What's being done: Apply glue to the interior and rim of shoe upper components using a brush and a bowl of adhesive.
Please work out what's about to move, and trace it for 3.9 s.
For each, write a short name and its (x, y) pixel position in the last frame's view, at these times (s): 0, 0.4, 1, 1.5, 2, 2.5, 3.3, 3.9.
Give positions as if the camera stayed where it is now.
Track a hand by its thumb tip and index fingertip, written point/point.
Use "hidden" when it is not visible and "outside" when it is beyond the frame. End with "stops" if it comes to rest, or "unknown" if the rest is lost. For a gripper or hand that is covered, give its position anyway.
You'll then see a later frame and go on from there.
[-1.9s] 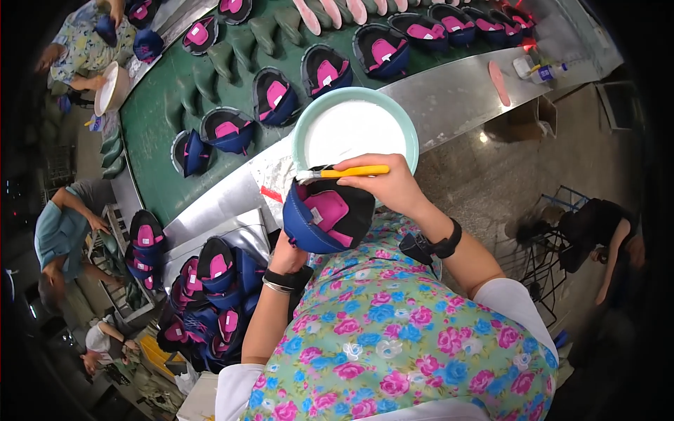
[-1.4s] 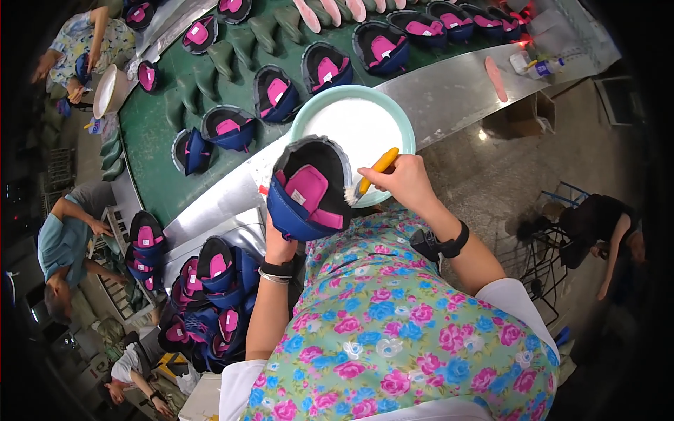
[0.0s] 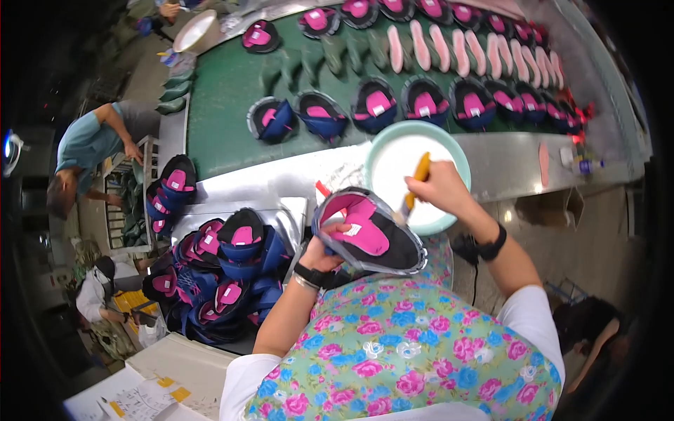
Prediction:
yellow-handled glue brush: (415, 186) (411, 163) (393, 167) (384, 167) (378, 149) (272, 193) (386, 167) (414, 182)
navy and pink shoe upper: (368, 230) (240, 168) (239, 133) stops
navy and pink shoe upper: (243, 236) (243, 236) (243, 236) (243, 236) (243, 236) (236, 188) (303, 244) (334, 213)
navy and pink shoe upper: (271, 119) (271, 119) (271, 119) (282, 122) stops
left hand: (344, 222)/(350, 221) (240, 187)/(242, 178) (261, 159)/(264, 159) (284, 131)/(284, 142) (239, 196)/(233, 199) (226, 205)/(223, 205) (286, 250)/(281, 235) (313, 222)/(314, 213)
right hand: (408, 180)/(420, 188) (412, 148)/(415, 157) (393, 156)/(396, 164) (386, 154)/(388, 162) (373, 122)/(373, 134) (266, 200)/(259, 185) (385, 153)/(384, 162) (413, 186)/(418, 180)

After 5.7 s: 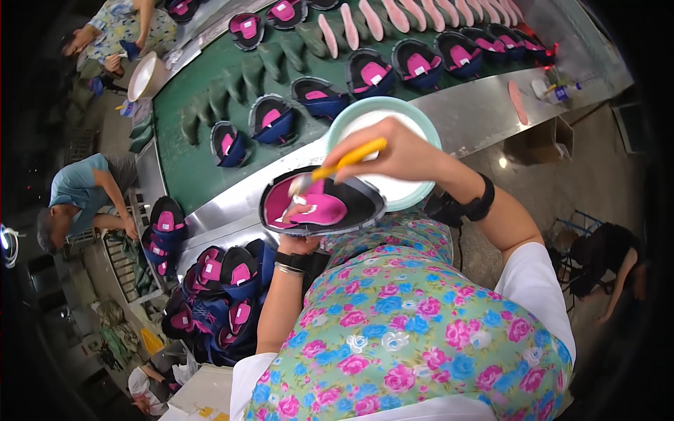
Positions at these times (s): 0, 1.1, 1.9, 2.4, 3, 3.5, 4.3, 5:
yellow-handled glue brush: (337, 164) (354, 148) (297, 156) (246, 222) (286, 228) (390, 169) (367, 167) (358, 168)
navy and pink shoe upper: (321, 202) (212, 194) (213, 157) stops
navy and pink shoe upper: (240, 273) (240, 273) (253, 274) (220, 240) (246, 213) (295, 259) (321, 209) (298, 195)
left hand: (304, 206)/(313, 202) (218, 211)/(210, 206) (251, 277)/(237, 273) (223, 261)/(220, 260) (254, 242)/(245, 228) (292, 268)/(291, 250) (305, 223)/(300, 199) (279, 209)/(279, 195)
right hand: (346, 177)/(334, 164) (353, 131)/(357, 140) (281, 145)/(291, 156) (247, 231)/(230, 221) (277, 239)/(273, 230) (386, 170)/(390, 166) (361, 170)/(370, 167) (355, 173)/(360, 170)

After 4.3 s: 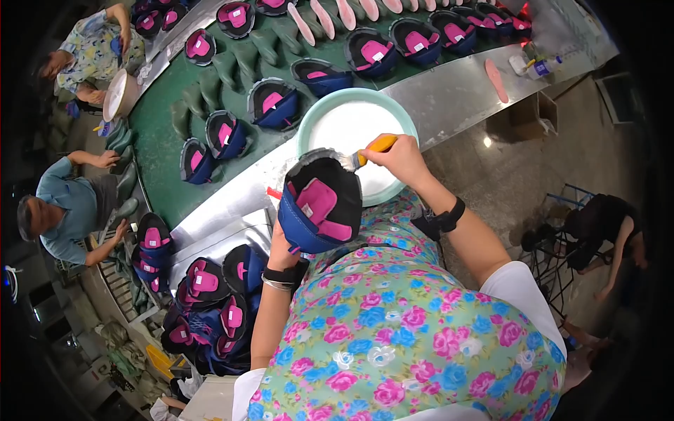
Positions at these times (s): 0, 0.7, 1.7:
yellow-handled glue brush: (369, 152) (361, 152) (325, 156)
navy and pink shoe upper: (320, 202) (290, 191) (226, 222)
left hand: (306, 219)/(297, 194) (275, 207)/(273, 192) (220, 237)/(229, 221)
right hand: (363, 154)/(372, 151) (359, 158)/(363, 154) (320, 141)/(329, 149)

